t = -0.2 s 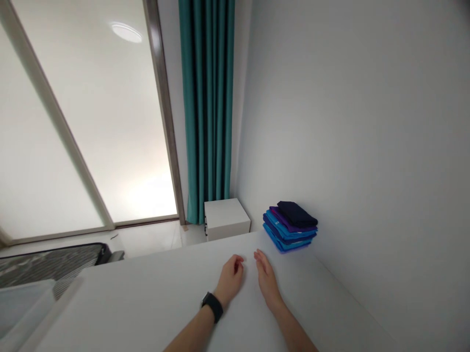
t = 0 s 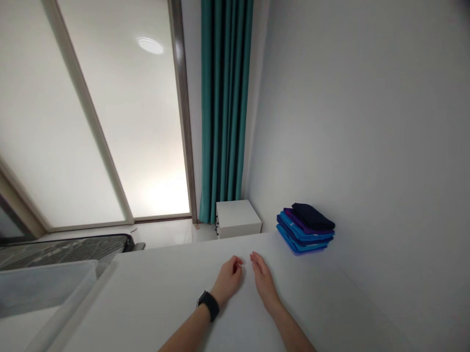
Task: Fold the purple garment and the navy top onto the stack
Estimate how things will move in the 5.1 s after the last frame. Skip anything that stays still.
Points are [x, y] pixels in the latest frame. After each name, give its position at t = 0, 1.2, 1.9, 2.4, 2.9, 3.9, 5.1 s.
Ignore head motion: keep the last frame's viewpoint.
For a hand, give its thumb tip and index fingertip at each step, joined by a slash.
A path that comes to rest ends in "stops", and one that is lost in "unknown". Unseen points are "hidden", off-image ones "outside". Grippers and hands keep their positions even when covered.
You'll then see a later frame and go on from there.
left hand: [238, 266]/[243, 266] [176, 304]/[183, 304] [181, 312]/[190, 311] [181, 312]/[190, 311] [182, 311]/[190, 310] [180, 313]/[189, 313] [201, 345]/[209, 345]
right hand: [253, 261]/[251, 252] [202, 300]/[198, 296] [206, 300]/[202, 296] [207, 297]/[204, 294] [208, 297]/[203, 294] [206, 302]/[200, 300] [262, 263]/[259, 256]

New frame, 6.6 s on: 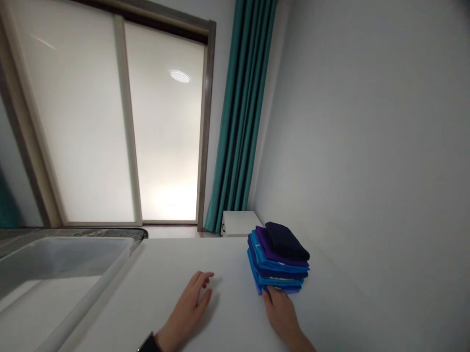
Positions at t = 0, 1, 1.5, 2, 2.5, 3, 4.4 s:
navy top: [286, 241] [205, 240] [219, 219] [169, 341] hidden hidden outside
purple patterned shirt: [273, 255] [202, 263] stops
blue shirt with white print: [275, 267] [215, 284] stops
stack of folded blue clothes: [276, 281] [207, 308] stops
left hand: [210, 289]/[215, 277] [199, 286]/[209, 262] [193, 274]/[188, 249] unknown
right hand: [265, 290]/[260, 292] [220, 249]/[219, 228] [241, 211]/[239, 213] [216, 290]/[215, 263] outside/[202, 307] [292, 309]/[284, 317] [236, 267]/[229, 265]

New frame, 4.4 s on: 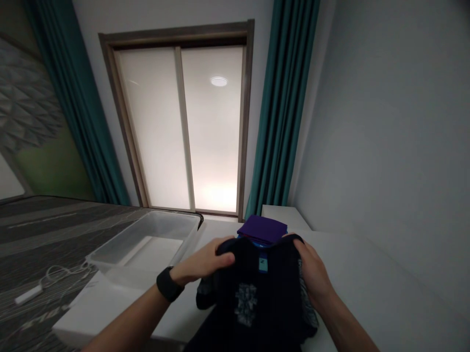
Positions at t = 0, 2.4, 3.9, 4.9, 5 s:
navy top: [261, 293] [166, 244] stops
purple patterned shirt: [262, 229] [262, 229] [263, 253] [247, 264] [242, 264]
left hand: [240, 252]/[244, 251] [200, 243]/[204, 238] [250, 223]/[252, 219] [231, 196]/[233, 199] [224, 191]/[225, 197]
right hand: [290, 237]/[283, 237] [249, 306]/[243, 303] [266, 218]/[265, 224] [252, 292]/[241, 282] [260, 296]/[251, 304]

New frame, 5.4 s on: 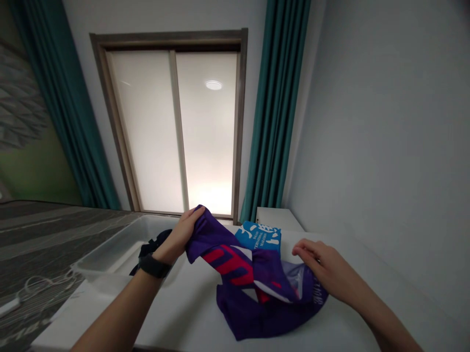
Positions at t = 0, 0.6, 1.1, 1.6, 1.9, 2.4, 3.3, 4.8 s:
purple patterned shirt: [253, 284] [276, 308] [297, 299] [249, 277] [256, 282] [251, 280] [236, 286] [274, 309]
left hand: [206, 208]/[206, 214] [245, 254]/[250, 243] [246, 270]/[239, 277] [216, 213]/[200, 229] [225, 222]/[200, 234] [228, 213]/[211, 231] [240, 201]/[235, 194] [254, 344]/[259, 306]
right hand: [295, 248]/[294, 258] [288, 241]/[283, 242] [351, 230]/[344, 226] [335, 233]/[322, 228] [358, 225]/[337, 218] [315, 228]/[305, 224] [241, 299]/[232, 283] [307, 325]/[289, 292]

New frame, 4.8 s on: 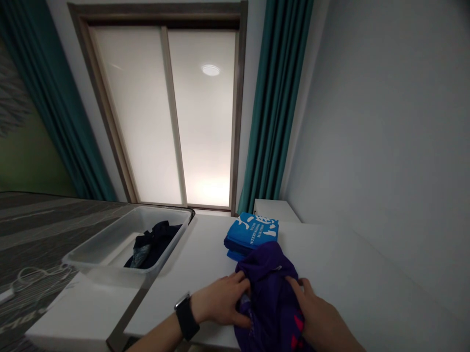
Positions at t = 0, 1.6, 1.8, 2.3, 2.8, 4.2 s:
purple patterned shirt: [269, 298] [132, 242] stops
blue shirt with white print: [253, 232] [253, 232] [253, 232] [251, 231] [259, 221] [261, 266]
left hand: [250, 331]/[255, 294] [213, 239]/[220, 235] [233, 232]/[239, 229] [231, 238]/[232, 229] [242, 236]/[235, 217] [238, 240]/[238, 226]
right hand: [302, 312]/[285, 281] [242, 300]/[234, 299] [249, 295]/[238, 291] [260, 242]/[257, 233] [273, 192]/[268, 190] [288, 210]/[288, 201]

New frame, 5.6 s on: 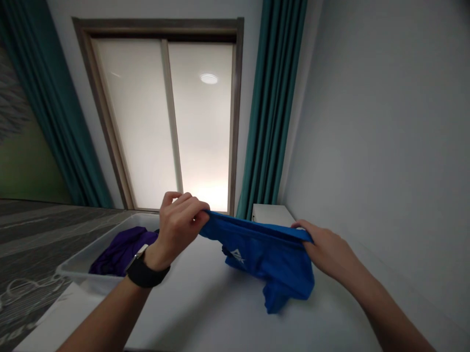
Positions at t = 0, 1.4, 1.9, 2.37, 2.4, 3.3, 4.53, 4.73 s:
blue shirt with white print: [268, 254] [259, 265] [252, 284] [244, 285] [244, 282] [242, 300] [162, 242] [158, 247]
left hand: [199, 208]/[207, 215] [203, 163]/[207, 160] [259, 239]/[254, 207] [236, 222]/[243, 220] [237, 218]/[242, 218] [243, 283]/[247, 266] [151, 231]/[154, 231] [143, 236]/[145, 223]
right hand: [307, 240]/[293, 232] [335, 187]/[316, 163] [271, 220]/[257, 202] [250, 285]/[257, 245] [246, 296]/[254, 252] [262, 278]/[256, 267] unknown

